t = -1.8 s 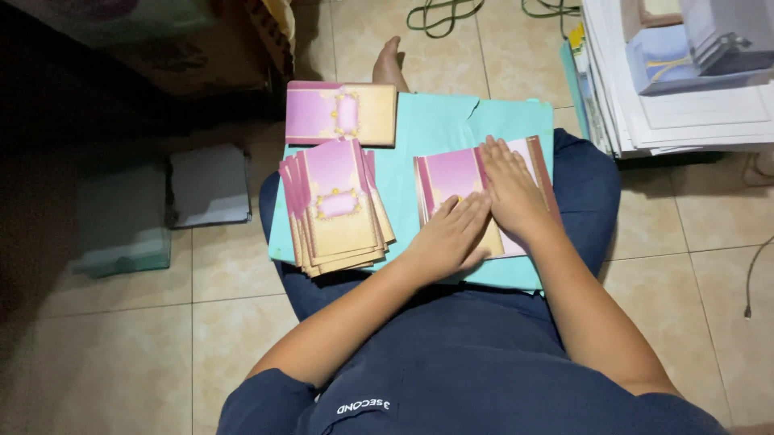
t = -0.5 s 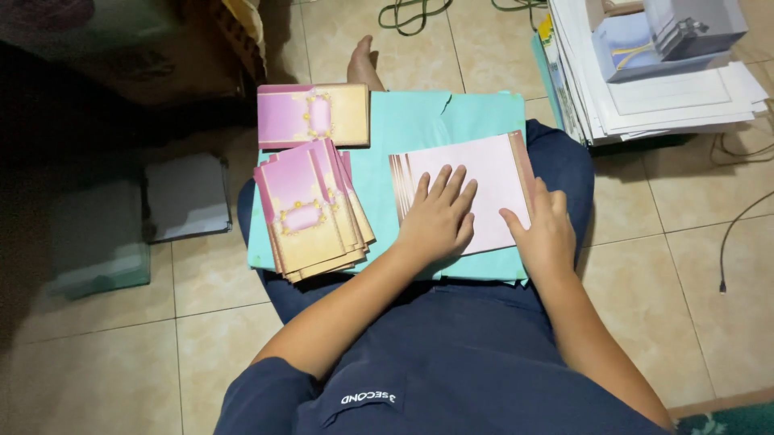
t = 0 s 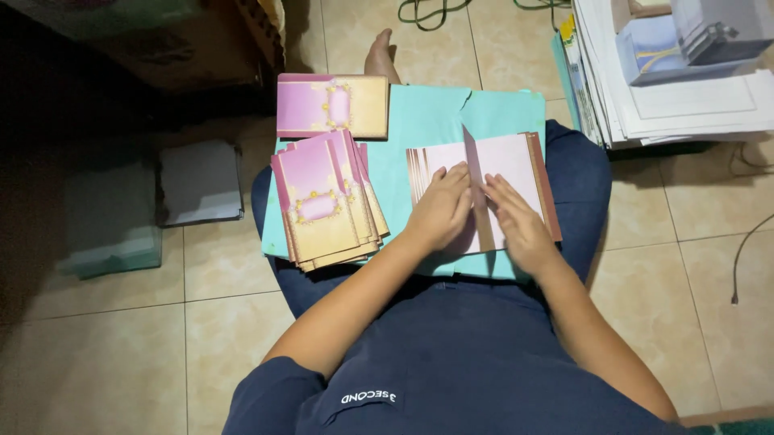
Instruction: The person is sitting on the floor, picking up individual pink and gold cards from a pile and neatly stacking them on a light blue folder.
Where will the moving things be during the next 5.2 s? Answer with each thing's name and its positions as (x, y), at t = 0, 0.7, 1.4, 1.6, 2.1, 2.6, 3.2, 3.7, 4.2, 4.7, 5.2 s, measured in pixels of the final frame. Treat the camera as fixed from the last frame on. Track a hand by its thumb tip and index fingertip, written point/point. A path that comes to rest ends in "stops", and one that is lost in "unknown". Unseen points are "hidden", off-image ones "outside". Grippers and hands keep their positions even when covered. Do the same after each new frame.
pink and gold card: (475, 193) (450, 197) (450, 197) (449, 196) (449, 198) (447, 198) (441, 212) (321, 195) stops
pink and gold card: hidden hidden hidden hidden hidden hidden (491, 188) (491, 188) (494, 193) (462, 195) (451, 197)
left hand: (470, 193)/(477, 174) (475, 177)/(474, 148) (464, 172)/(462, 137) (467, 171)/(466, 138) (472, 183)/(476, 151) (470, 182)/(465, 146) (446, 286)/(480, 225) (338, 241)/(358, 209) (480, 198)/(483, 167) (451, 165)/(427, 124) (466, 179)/(467, 145)
right hand: (500, 209)/(480, 185) (486, 215)/(478, 181) (489, 230)/(474, 197) (484, 191)/(472, 159) (487, 208)/(479, 174) (486, 211)/(475, 181) (499, 224)/(490, 194) (523, 206)/(554, 188) (526, 212)/(551, 195) (489, 216)/(475, 196) (486, 185)/(474, 151)

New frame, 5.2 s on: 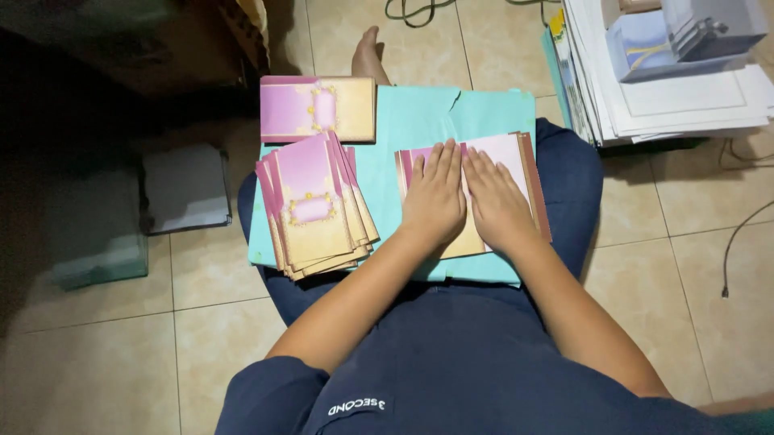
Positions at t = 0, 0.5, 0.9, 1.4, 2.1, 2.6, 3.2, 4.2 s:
pink and gold card: (441, 203) (442, 202) (441, 202) (440, 202) (440, 202) (442, 202) (442, 203) (311, 209)
left hand: (456, 184)/(456, 149) (457, 184)/(457, 148) (459, 177)/(456, 141) (457, 174)/(453, 139) (457, 176)/(450, 140) (456, 174)/(451, 140) (466, 188)/(466, 153) (384, 240)/(371, 204)
right hand: (476, 190)/(464, 156) (471, 179)/(464, 145) (477, 202)/(468, 170) (485, 235)/(468, 202) (480, 197)/(464, 164) (484, 222)/(471, 187) (485, 238)/(477, 205) (486, 224)/(486, 206)

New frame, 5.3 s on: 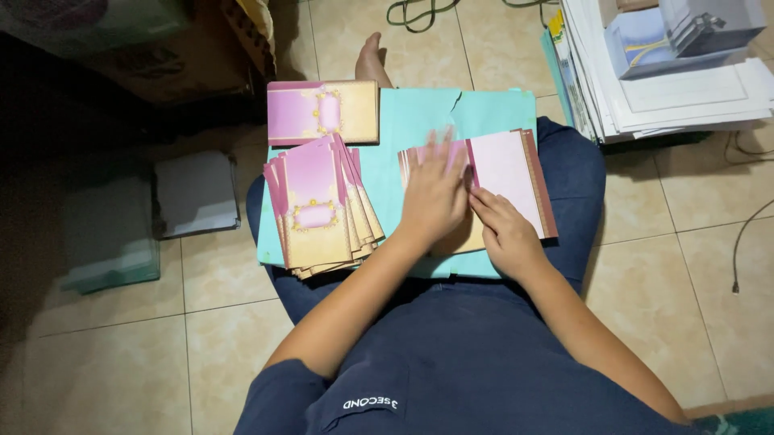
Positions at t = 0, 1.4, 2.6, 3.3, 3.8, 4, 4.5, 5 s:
pink and gold card: (445, 199) (445, 198) (443, 196) (450, 215) (315, 199) (307, 200) stops
pink and gold card: hidden hidden hidden hidden (484, 191) (481, 189) (484, 190) (446, 193)
left hand: (461, 178)/(467, 143) (462, 178)/(462, 141) (462, 192)/(462, 157) (472, 289)/(491, 226) (337, 242)/(352, 211) (384, 248)/(380, 205) (469, 211)/(468, 173) (470, 179)/(466, 143)
right hand: (487, 222)/(469, 197) (488, 208)/(471, 178) (472, 163)/(464, 134) (482, 151)/(474, 123) (522, 191)/(558, 160) (514, 198)/(545, 186) (549, 193)/(500, 188) (486, 210)/(476, 184)

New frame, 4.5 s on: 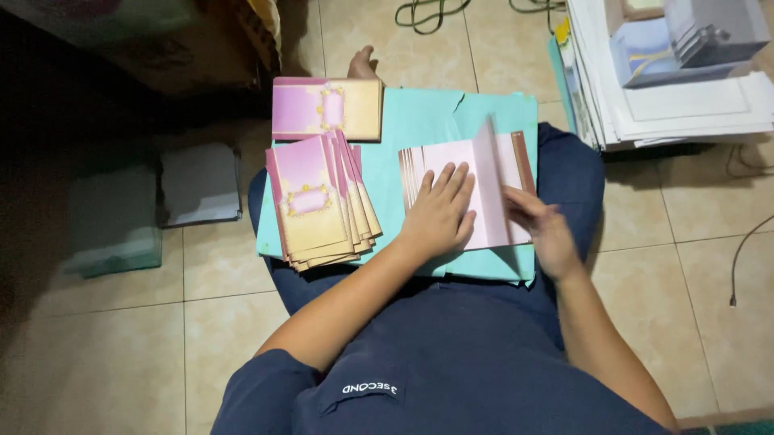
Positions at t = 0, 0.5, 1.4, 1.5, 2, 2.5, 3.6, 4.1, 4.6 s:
pink and gold card: (486, 193) (449, 196) (447, 199) (446, 199) (444, 200) (447, 198) (448, 218) (308, 192) (326, 200)
pink and gold card: hidden hidden hidden hidden hidden hidden (480, 160) (480, 160) (499, 173)
left hand: (471, 214)/(472, 177) (473, 182)/(470, 147) (467, 178)/(466, 143) (466, 175)/(466, 139) (465, 171)/(465, 138) (470, 170)/(474, 139) (463, 285)/(485, 220) (331, 242)/(348, 205) (482, 216)/(485, 177)
right hand: (550, 197)/(502, 192) (488, 213)/(479, 187) (484, 195)/(476, 160) (488, 226)/(477, 192) (492, 222)/(480, 189) (487, 201)/(481, 168) (489, 163)/(483, 137) (515, 202)/(552, 178) (527, 211)/(547, 186)

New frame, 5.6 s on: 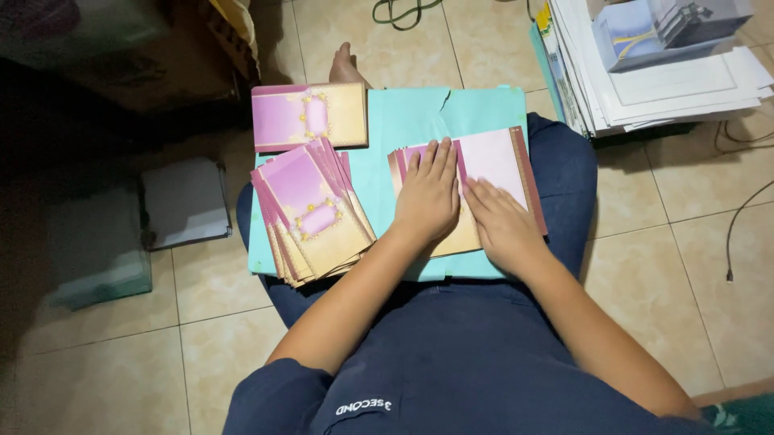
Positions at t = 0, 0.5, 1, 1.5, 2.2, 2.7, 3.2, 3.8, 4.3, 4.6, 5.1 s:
pink and gold card: (435, 199) (434, 196) (433, 200) (432, 202) (437, 213) (314, 203) (306, 213) stops
pink and gold card: hidden hidden hidden hidden hidden (468, 193) (468, 193) (470, 190) (437, 201) stops
left hand: (455, 182)/(454, 148) (454, 177)/(449, 144) (452, 176)/(451, 142) (451, 173)/(452, 138) (466, 267)/(470, 210) (349, 255)/(370, 224) (439, 234)/(453, 195) (472, 226)/(471, 188) (464, 192)/(462, 161) (457, 196)/(458, 160) (455, 185)/(452, 149)
right hand: (479, 217)/(463, 188) (481, 227)/(465, 194) (479, 230)/(469, 196) (474, 218)/(465, 184) (477, 180)/(459, 154) (477, 176)/(465, 155) (524, 198)/(547, 173) (506, 208)/(477, 186) (475, 215)/(465, 189) (466, 188)/(459, 159) (472, 184)/(458, 152)

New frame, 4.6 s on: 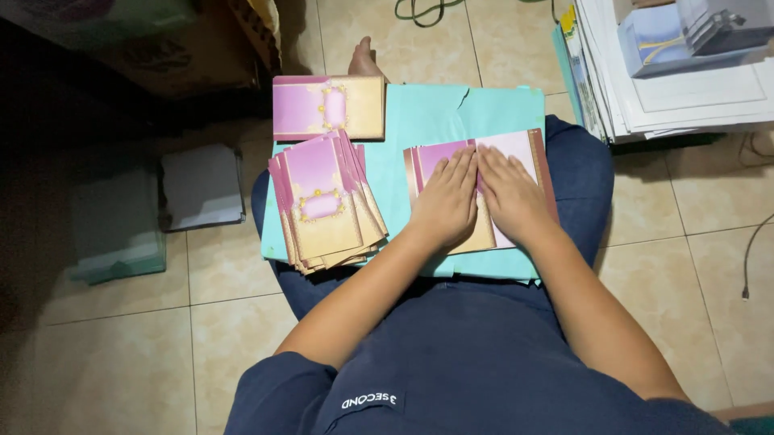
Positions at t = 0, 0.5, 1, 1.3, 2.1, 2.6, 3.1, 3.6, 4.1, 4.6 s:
pink and gold card: (450, 198) (450, 195) (450, 198) (447, 198) (448, 198) (450, 198) (449, 198) (456, 204) (374, 202) (322, 205)
left hand: (472, 191)/(475, 156) (471, 180)/(470, 144) (474, 172)/(476, 136) (471, 169)/(465, 135) (472, 168)/(471, 133) (472, 167)/(467, 133) (471, 168)/(469, 134) (491, 259)/(501, 218) (378, 268)/(400, 238) (429, 242)/(438, 208)
right hand: (482, 184)/(476, 155) (488, 180)/(476, 147) (494, 210)/(485, 177) (493, 202)/(477, 170) (498, 221)/(487, 189) (502, 230)/(485, 196) (496, 215)/(487, 182) (486, 167)/(473, 138) (543, 164)/(554, 135) (524, 201)/(557, 176)

